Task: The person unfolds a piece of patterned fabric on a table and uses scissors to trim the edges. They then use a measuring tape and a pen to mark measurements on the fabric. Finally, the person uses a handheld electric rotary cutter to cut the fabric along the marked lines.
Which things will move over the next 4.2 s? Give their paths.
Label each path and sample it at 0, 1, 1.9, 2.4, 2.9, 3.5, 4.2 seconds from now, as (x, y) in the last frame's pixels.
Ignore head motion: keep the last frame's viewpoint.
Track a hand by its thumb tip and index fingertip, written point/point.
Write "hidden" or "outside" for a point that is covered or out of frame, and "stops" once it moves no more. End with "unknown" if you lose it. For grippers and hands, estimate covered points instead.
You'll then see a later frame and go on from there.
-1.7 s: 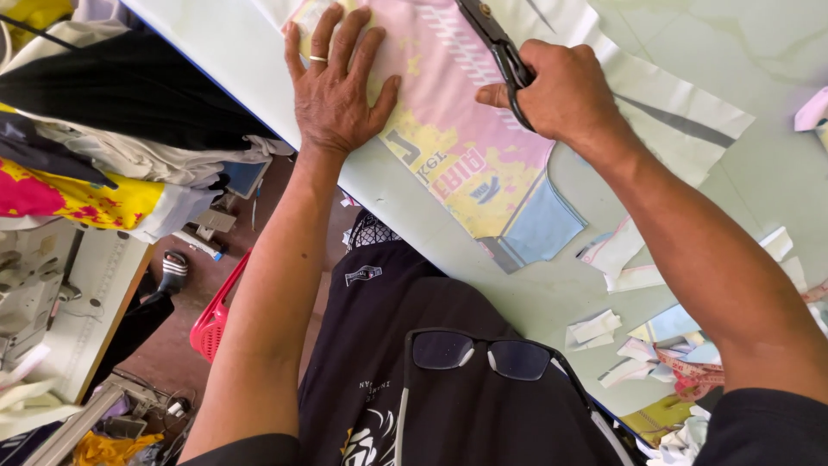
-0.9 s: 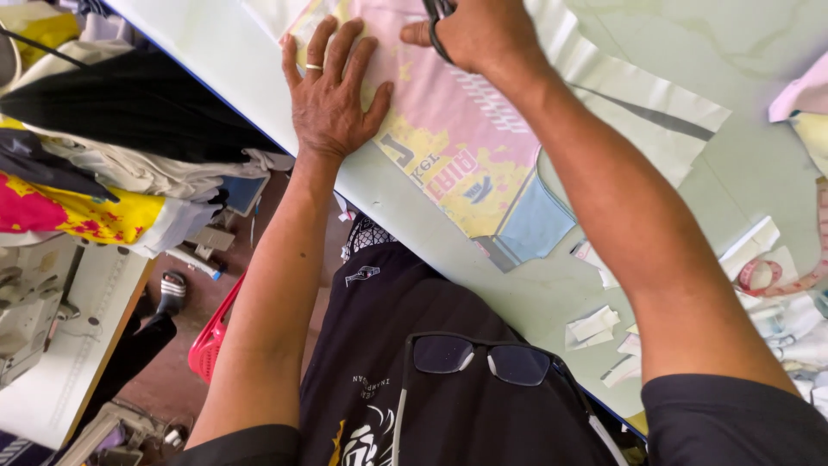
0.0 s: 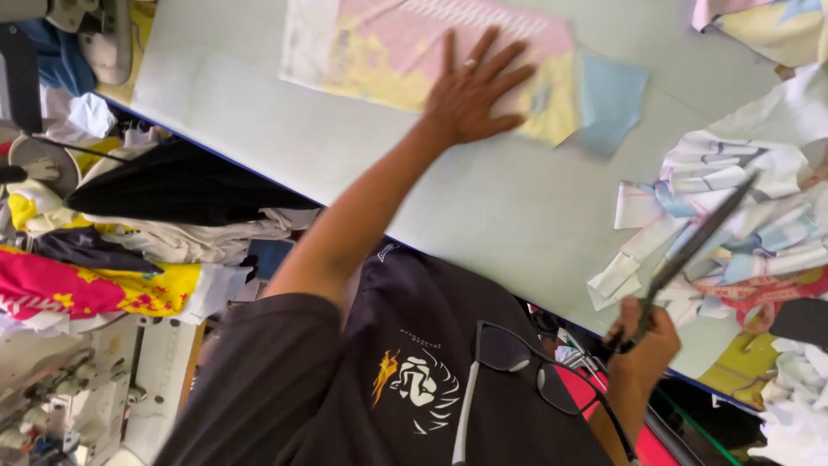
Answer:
black tailor scissors: (673, 269) (362, 142) (374, 74) (351, 63) (481, 179) (661, 269) (659, 256)
pink, yellow and blue lettered jersey panel: (466, 67) (527, 42) (528, 29) (533, 35) (550, 47) (495, 61) (391, 41)
small white fabric offcut: (308, 41) (378, 34) (384, 34) (386, 43) (385, 127) (585, 272) (585, 272)
left hand: (525, 120)/(534, 63) (381, 101)/(384, 48) (380, 101)/(379, 36) (383, 107)/(380, 42) (378, 142)/(379, 133) (414, 122)/(406, 105) (333, 69)/(315, 11)
right hand: (627, 297)/(620, 306) (387, 195)/(414, 224) (395, 142)/(414, 171) (387, 114)/(401, 147) (467, 227)/(492, 232) (627, 293)/(650, 283) (463, 93)/(476, 87)

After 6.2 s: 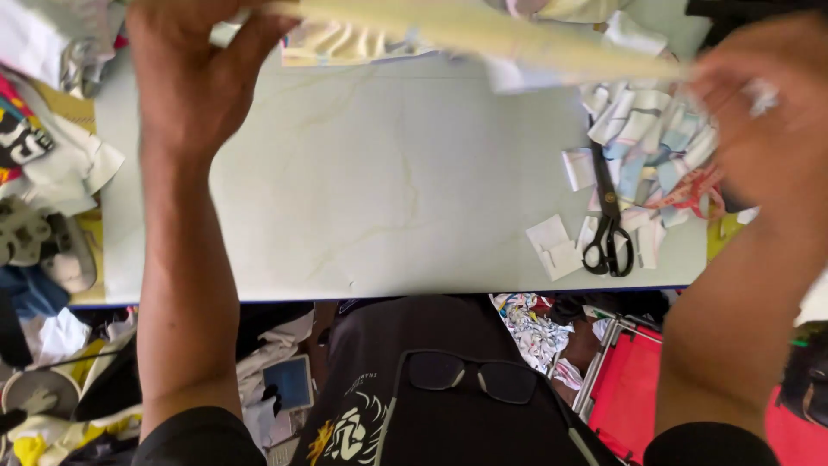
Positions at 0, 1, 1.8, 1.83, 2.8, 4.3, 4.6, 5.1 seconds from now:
pink, yellow and white patterned fabric: (479, 36) (388, 176) (405, 181) (405, 182) (390, 188) (379, 170) (314, 177) (320, 194)
right hand: (687, 74)/(691, 78) (493, 229)/(501, 225) (489, 118)/(493, 118) (488, 119)/(491, 117) (492, 163)/(490, 154) (511, 164)/(517, 146) (592, 231)/(598, 214) (610, 257)/(631, 216)

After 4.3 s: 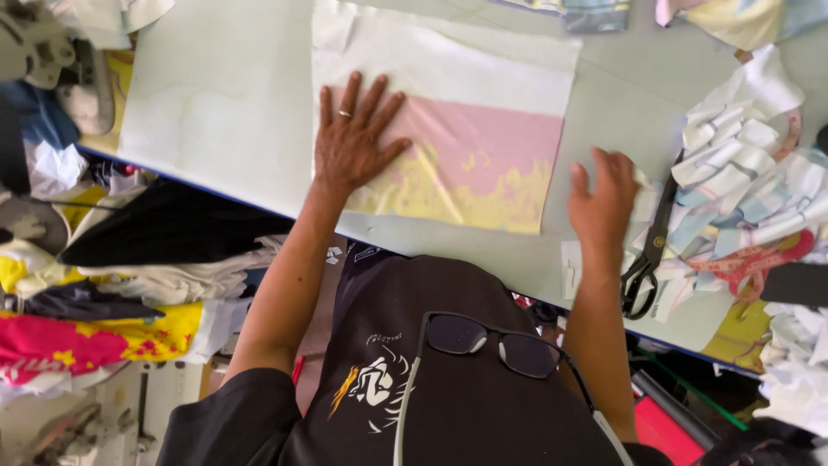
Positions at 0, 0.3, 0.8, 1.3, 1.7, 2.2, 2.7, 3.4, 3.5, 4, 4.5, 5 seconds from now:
black tailor scissors: (656, 243) (642, 252) (651, 249) (552, 276) (441, 237) (429, 229) (412, 206) (379, 159) (374, 158) (359, 136) (342, 119) (353, 118)
pink, yellow and white patterned fabric: (442, 123) (364, 111) (367, 135) (383, 142) (397, 143) (392, 140) (385, 133) (383, 119) (383, 116) (394, 109) (413, 100) (500, 137)
left hand: (411, 144)/(398, 86) (355, 140)/(315, 93) (365, 168)/(329, 131) (366, 165)/(334, 128) (363, 160)/(332, 127) (362, 156)/(332, 128) (364, 156)/(330, 126) (366, 156)/(324, 125) stops
right hand: (579, 170)/(594, 154) (626, 268)/(640, 254) (626, 295)/(665, 265) (585, 319)/(574, 306) (468, 280)/(475, 277) (443, 270)/(471, 278) (427, 248)/(463, 253) (393, 194)/(421, 199) (388, 191)/(424, 197) (367, 162)/(402, 168) (343, 133)/(380, 140) (341, 127)/(377, 136)

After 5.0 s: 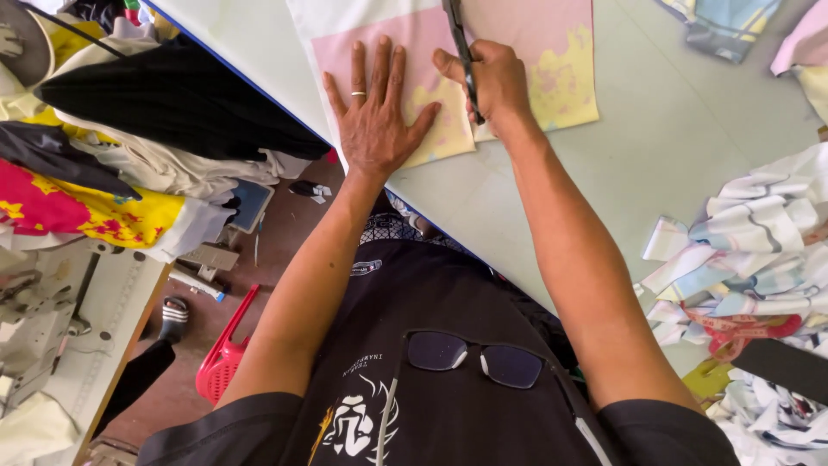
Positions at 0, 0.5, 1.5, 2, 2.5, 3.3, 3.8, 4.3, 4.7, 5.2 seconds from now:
black tailor scissors: (461, 45) (646, 211) (684, 288) stops
blue and yellow fabric piece with pink reverse: (388, 71) (359, 44) (332, 18) (423, 99) (528, 239) (618, 117) (591, 128) (590, 134) stops
left hand: (440, 103)/(401, 45) (389, 30)/outside (396, 107)/(395, 99) (405, 104)/(426, 88) (505, 168)/(522, 161) (520, 166)/(528, 149) (496, 177)/(499, 159) (488, 183)/(492, 160) (510, 187)/(529, 173) (515, 195)/(537, 180)
right hand: (431, 53)/(466, 77) (595, 244)/(620, 251) (588, 208)/(601, 200) (447, 189)/(458, 167) (591, 298)/(583, 281) (653, 226)/(645, 207) (603, 223)/(607, 217) (591, 233)/(598, 224) stops

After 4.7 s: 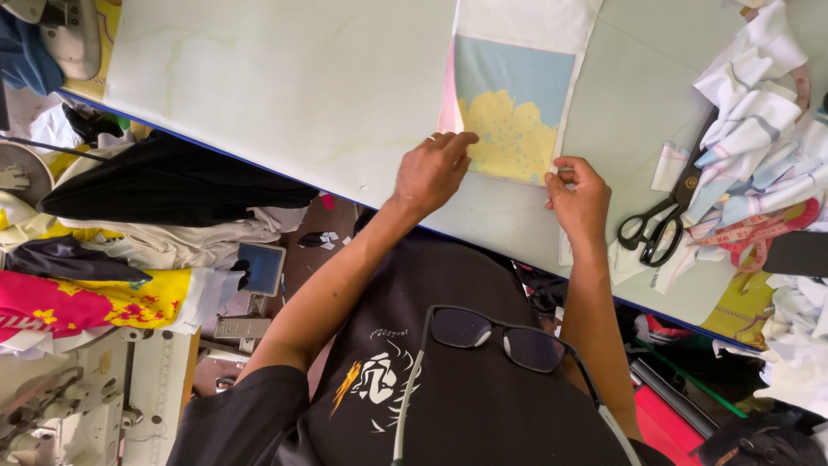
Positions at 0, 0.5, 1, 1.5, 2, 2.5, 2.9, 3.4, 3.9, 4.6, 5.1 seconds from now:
black tailor scissors: (675, 201) (675, 201) (675, 201) (675, 201) (675, 201) (675, 201) (675, 201) (675, 201) (675, 201) (731, 238) (617, 181)
blue and yellow fabric piece with pink reverse: (515, 88) (518, 87) (511, 85) (512, 86) (511, 83) (513, 70) (488, 49) (446, 33) stops
pink measuring tape: (757, 236) (757, 236) (757, 236) (757, 236) (757, 236) (757, 236) (757, 236) (751, 233) (794, 182) (699, 164) (657, 170)
bunch of white and blue fabric scraps: (759, 136) (759, 136) (759, 136) (759, 136) (759, 136) (759, 136) (759, 136) (759, 136) (745, 197) (745, 184) (704, 152)
left hand: (461, 160)/(472, 140) (467, 165)/(481, 144) (435, 160)/(430, 127) (439, 170)/(441, 166) (433, 160)/(433, 161) (469, 138)/(476, 103) (489, 127)/(492, 77) (463, 111)/(453, 58) stops
right hand: (551, 177)/(554, 166) (552, 177)/(554, 164) (556, 176)/(559, 165) (532, 185)/(533, 178) (523, 186)/(523, 182) (538, 195)/(536, 191) (697, 261)/(697, 259) (749, 273)/(743, 275) outside (789, 192)/(793, 189) (621, 188)/(643, 179)

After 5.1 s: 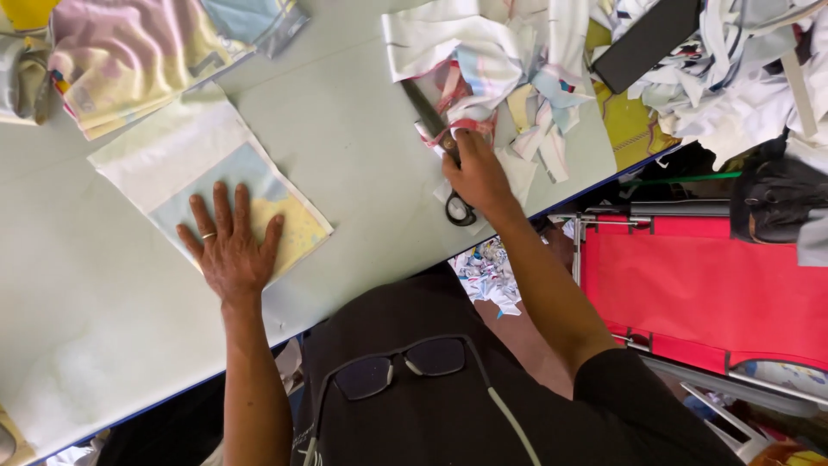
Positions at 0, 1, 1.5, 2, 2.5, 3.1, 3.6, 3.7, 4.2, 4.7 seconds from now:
black tailor scissors: (442, 149) (246, 364) stops
blue and yellow fabric piece with pink reverse: (210, 181) (209, 185) (214, 186) (238, 210) (226, 216) (225, 223) stops
pink measuring tape: (459, 116) (495, 106) (495, 106) hidden hidden (305, 208) (330, 198) (342, 187) (328, 193) (334, 188)
dark pen: hidden hidden outside hidden hidden (355, 216) (342, 210) (348, 208) (348, 187) (344, 197)
bunch of white and blue fabric scraps: (485, 65) (465, 64) (465, 64) hidden hidden (407, 91) stops
left hand: (281, 217)/(242, 187) (282, 218)/(242, 186) (287, 220)/(245, 185) (284, 219)/(238, 180) (310, 248)/(305, 250) (343, 262)/(306, 233) (208, 272)/(200, 274) (189, 281)/(189, 282) (319, 262)/(288, 245) (329, 262)/(296, 244)
right hand: (449, 152)/(455, 133) (561, 42)/(565, 26) outside unknown

